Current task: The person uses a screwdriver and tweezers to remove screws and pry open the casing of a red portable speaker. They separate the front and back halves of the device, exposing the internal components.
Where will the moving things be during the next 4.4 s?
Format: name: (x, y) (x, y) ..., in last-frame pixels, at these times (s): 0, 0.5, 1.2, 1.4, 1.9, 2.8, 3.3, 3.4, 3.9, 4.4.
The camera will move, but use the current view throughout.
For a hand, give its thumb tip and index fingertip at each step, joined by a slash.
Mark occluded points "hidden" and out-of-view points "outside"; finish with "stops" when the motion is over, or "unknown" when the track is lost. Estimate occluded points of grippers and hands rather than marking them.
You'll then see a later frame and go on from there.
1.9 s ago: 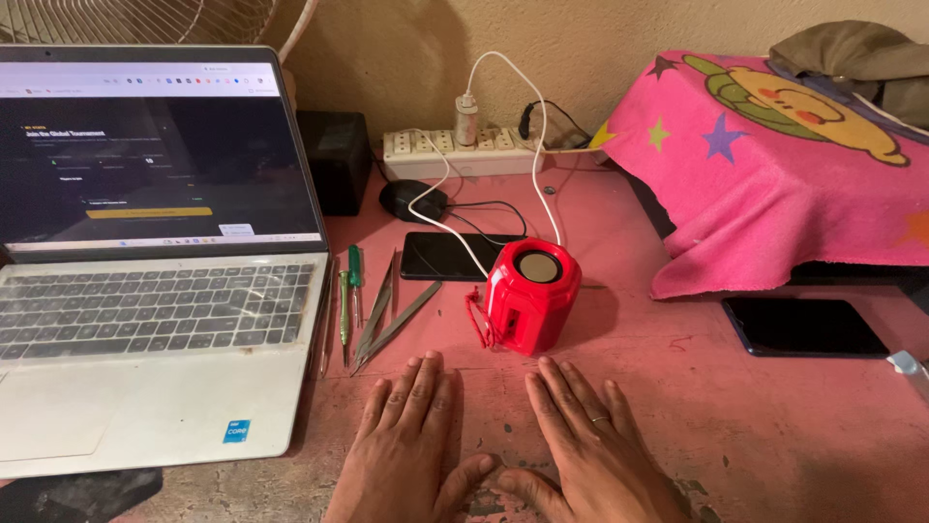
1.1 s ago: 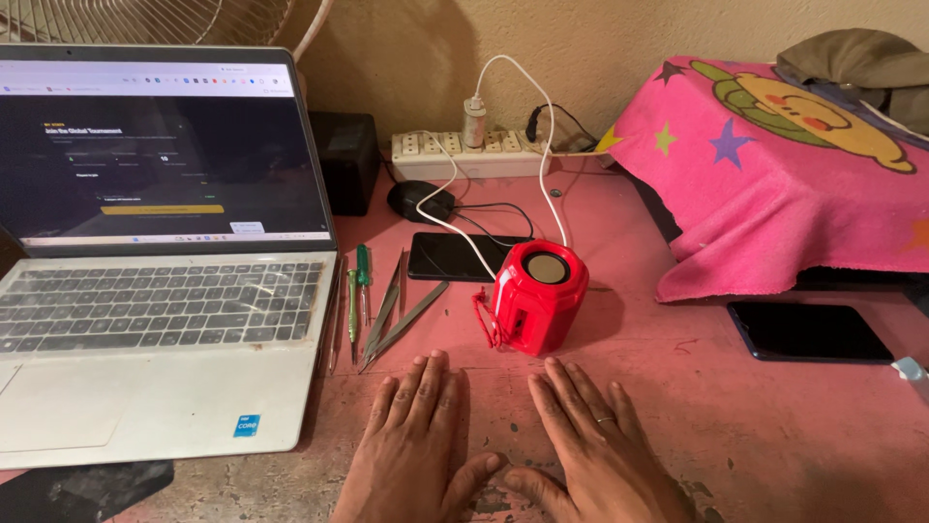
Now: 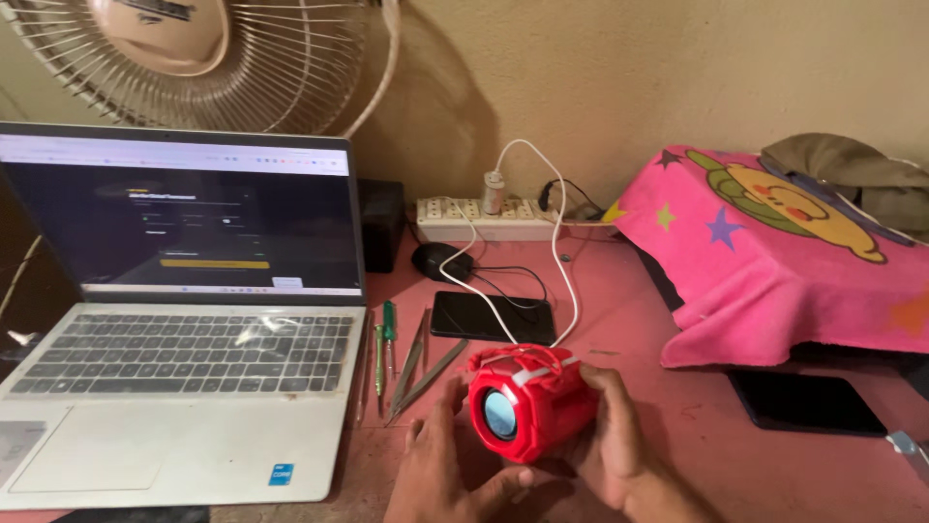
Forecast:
red portable speaker: (531, 404) (492, 407) (495, 421) (508, 432) (550, 467) (511, 474) (494, 440) (480, 431) (465, 416) (439, 384)
slim metallic light-green screwdriver: (379, 366) (379, 366) (379, 366) (379, 366) (379, 366) (355, 376) (507, 310) (533, 308) (517, 336) (515, 329)
left hand: (527, 481)/(452, 374) (525, 471)/(476, 348) (533, 483)/(469, 370) (539, 512)/(491, 375) outside/(529, 389) outside/(516, 415) (504, 482)/(486, 379) (497, 457)/(489, 376) (460, 423)/(465, 360) (397, 368)/(445, 364)
right hand: (593, 367)/(540, 370) (559, 368)/(522, 376) (551, 364)/(543, 374) (566, 369)/(533, 359) (580, 305)/(558, 315) (381, 358)/(376, 339) (540, 304)/(539, 307) (552, 314)/(548, 319) (547, 325)/(548, 342) (533, 339)/(513, 344)

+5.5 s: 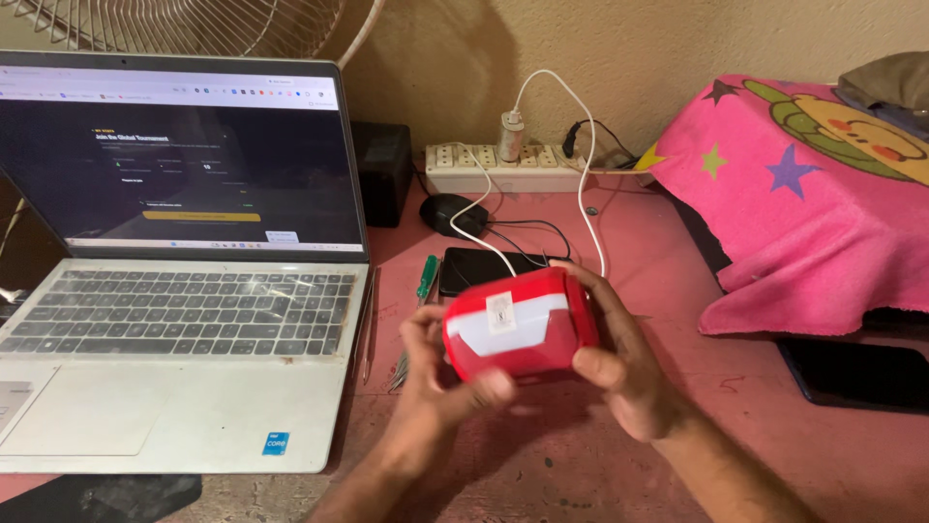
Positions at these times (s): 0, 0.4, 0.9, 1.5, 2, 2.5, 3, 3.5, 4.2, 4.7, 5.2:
red portable speaker: (518, 327) (510, 403) (485, 382) (489, 397) (494, 410) (507, 445) (533, 447) (531, 455) (515, 432) (523, 442) (534, 436)
slim metallic light-green screwdriver: hidden hidden (574, 357) (608, 356) (613, 378) (588, 326) hidden hidden (520, 322) stops
curved-tip metal tweezers: (370, 324) (370, 324) (370, 324) (370, 324) (370, 324) (370, 324) (370, 324) (366, 327) (631, 323) (638, 425) (639, 413)
red plastic ring cap: (578, 312) (517, 335) (484, 319) (494, 335) (506, 350) (524, 390) (547, 438) (547, 459) (531, 375) (540, 384) (540, 373)
round black-rimmed speaker diaphragm: hidden hidden hidden (494, 328) (509, 359) (527, 395) (549, 438) (548, 462) (531, 373) (540, 383) (542, 369)
left hand: (515, 376)/(460, 309) (521, 451)/(512, 330) (505, 388)/(478, 316) (475, 407)/(498, 342) (473, 407)/(514, 338) (507, 458)/(546, 385) outside/(559, 394) outside/(553, 426) (509, 457)/(536, 354) (519, 462)/(546, 373) (555, 456)/(537, 340)
right hand: (571, 359)/(553, 267) (552, 355)/(518, 326) (574, 373)/(541, 339) (580, 370)/(553, 346) (578, 389)/(549, 362) (568, 335)/(551, 313) (470, 333)/(463, 324) (376, 351)/(353, 347) (627, 325)/(603, 280) (606, 445)/(587, 415) (604, 428)/(588, 408)

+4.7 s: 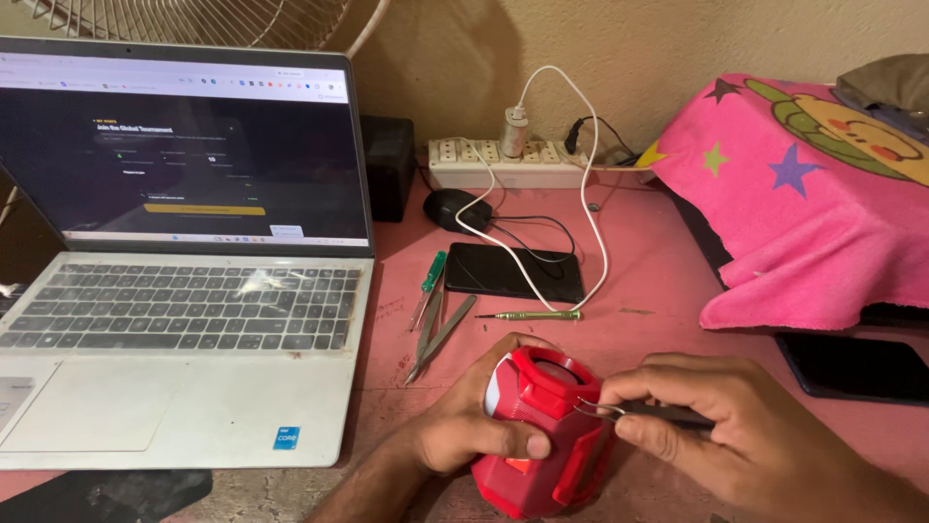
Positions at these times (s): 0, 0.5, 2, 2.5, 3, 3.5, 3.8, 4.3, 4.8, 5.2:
red portable speaker: (540, 430) (551, 424) (548, 414) (550, 415) (546, 410) (548, 405) (549, 408) (538, 399) (543, 394) (545, 388)
curved-tip metal tweezers: (650, 413) (648, 402) (638, 376) (629, 380) (626, 371) (633, 372) (617, 368) (620, 382) stops
red plastic ring cap: (556, 373) (556, 362) (550, 350) (554, 351) (547, 344) (545, 340) (548, 345) (533, 337) (542, 340) (544, 340)
round black-rimmed speaker diaphragm: (556, 372) (558, 358) (550, 343) (554, 344) hidden hidden hidden hidden (542, 337) (544, 337)
left hand: (539, 449)/(559, 362) (575, 442)/(551, 331) (584, 429)/(496, 298) (588, 437)/(490, 297) (585, 427)/(488, 290) (585, 423)/(482, 291) (585, 434)/(488, 292) (575, 414)/(484, 300) (582, 422)/(482, 278) (585, 425)/(485, 284)
right hand: (624, 431)/(604, 402) (619, 416)/(601, 396) (612, 393)/(605, 394) (602, 394)/(603, 405) (594, 384)/(597, 389) (600, 386)/(597, 386) (594, 378)/(603, 386) (582, 379)/(587, 380) (591, 392)/(593, 393) (590, 385)/(602, 396)

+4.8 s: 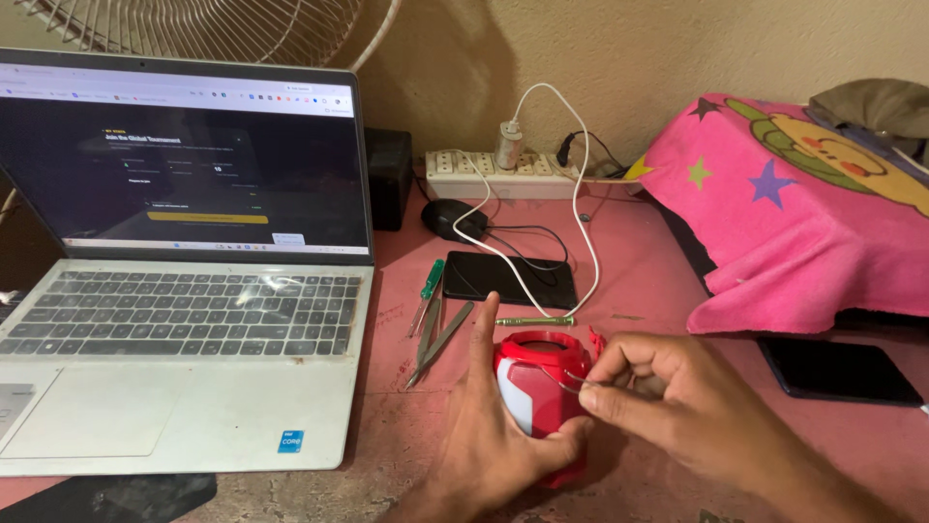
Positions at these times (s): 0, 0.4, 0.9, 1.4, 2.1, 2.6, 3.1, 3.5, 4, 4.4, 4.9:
red portable speaker: (543, 401) (545, 395) (539, 384) (539, 379) (537, 379) (608, 453) (579, 424) (532, 403) (537, 409) (538, 404) (518, 387)
curved-tip metal tweezers: (613, 388) (614, 383) (624, 394) (618, 398) (628, 401) (506, 346) (562, 335) stops
screwdriver with dark green plastic handle: (430, 288) (430, 288) (430, 288) (430, 288) (430, 288) (430, 288) (418, 303) (559, 265) (659, 454) (592, 394) hidden
red plastic ring cap: (541, 349) (544, 349) (534, 346) (535, 339) (536, 339) (621, 454) (587, 417) (530, 351) (535, 355) (535, 353) (512, 334)
round black-rimmed speaker diaphragm: (541, 346) (544, 346) (532, 343) (533, 336) (535, 336) (622, 455) (587, 417) (530, 348) (535, 352) (535, 350) hidden
left hand: (580, 428)/(484, 289) (582, 430)/(488, 295) (584, 412)/(491, 309) (584, 405)/(477, 302) (578, 413)/(473, 302) (595, 492)/(600, 392) (581, 455)/(557, 364) (563, 429)/(513, 339) (582, 433)/(516, 306) (579, 428)/(516, 305) (560, 391)/(484, 300)
right hand: (588, 400)/(590, 400) (588, 392)/(599, 403) (587, 400)/(589, 404) (581, 392)/(580, 398) (585, 390)/(590, 388) (502, 354)/(497, 340) (432, 297)/(419, 294) (545, 240)/(529, 244) (624, 446)/(597, 395) (644, 427)/(596, 383) (587, 392)/(568, 350)

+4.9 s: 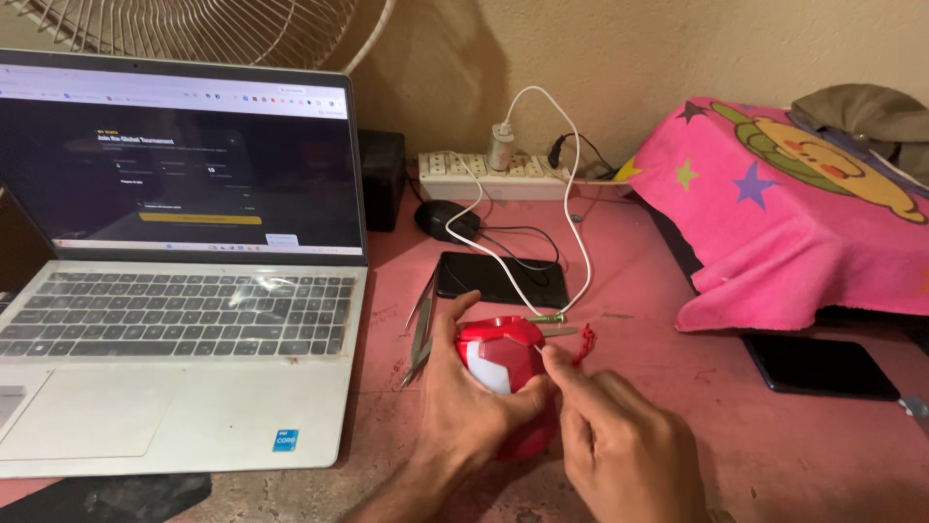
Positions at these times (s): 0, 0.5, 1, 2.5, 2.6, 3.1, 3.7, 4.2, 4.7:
red portable speaker: (505, 381) (501, 377) (507, 384) (499, 376) (509, 362) (526, 371) (519, 371) (514, 369) (524, 374)
screwdriver with dark green plastic handle: hidden hidden hidden (629, 393) (616, 358) (651, 311) (601, 360) (533, 340) (645, 285)
red plastic ring cap: (499, 330) (494, 327) (507, 335) (495, 328) (509, 335) (612, 303) (606, 340) (600, 386) (600, 386)
round black-rimmed speaker diaphragm: hidden hidden hidden (492, 325) (507, 334) (526, 356) (523, 356) (521, 352) (590, 282)
left hand: (546, 384)/(473, 297) (544, 381)/(461, 295) (547, 400)/(471, 293) (537, 393)/(476, 306) (538, 400)/(492, 303) (548, 438)/(507, 302) (544, 437)/(516, 315) (536, 435)/(513, 319) (541, 447)/(520, 315)
right hand: (572, 385)/(554, 344) (577, 382)/(551, 347) (590, 388)/(546, 351) (612, 344)/(592, 326) (581, 364)/(586, 317) (590, 334)/(614, 308) (570, 372)/(545, 342) (541, 374)/(511, 335) (612, 287)/(607, 276)

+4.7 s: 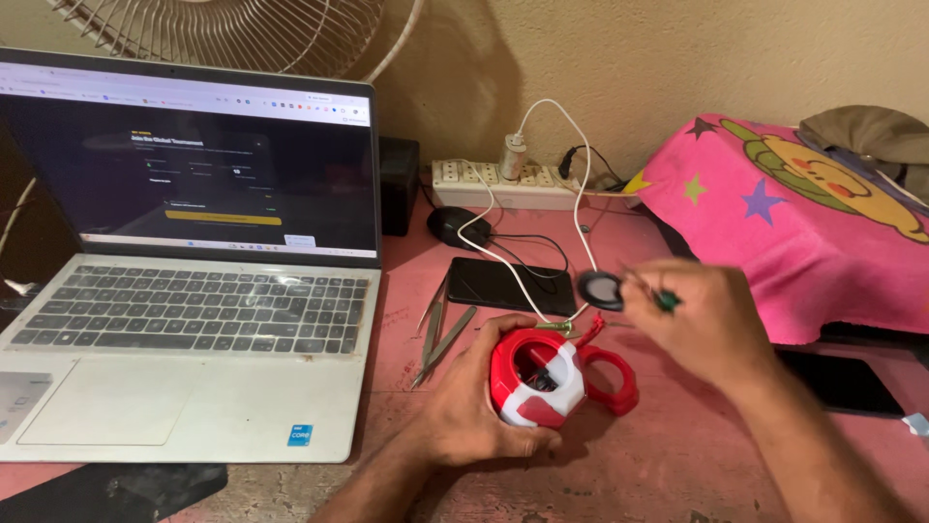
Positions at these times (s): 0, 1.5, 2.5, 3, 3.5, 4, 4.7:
red portable speaker: (536, 379) (558, 367) (502, 369) (507, 354) (545, 369) (529, 366) (513, 380)
screwdriver with dark green plastic handle: (656, 295) hidden (618, 414) (622, 411) (608, 374) (597, 365) (560, 385)
round black-rimmed speaker diaphragm: (601, 291) hidden (606, 358) stops
left hand: (552, 451)/(532, 321) (507, 392)/(516, 329) (535, 395)/(495, 318) (546, 414)/(488, 295) (537, 453)/(508, 319) (550, 431)/(508, 318) (540, 411)/(503, 308)
right hand: (623, 296)/(618, 286) (588, 394)/(583, 310) (581, 402)/(555, 352) (589, 398)/(562, 349) (567, 394)/(572, 321) (585, 366)/(575, 329) (578, 411)/(562, 373)

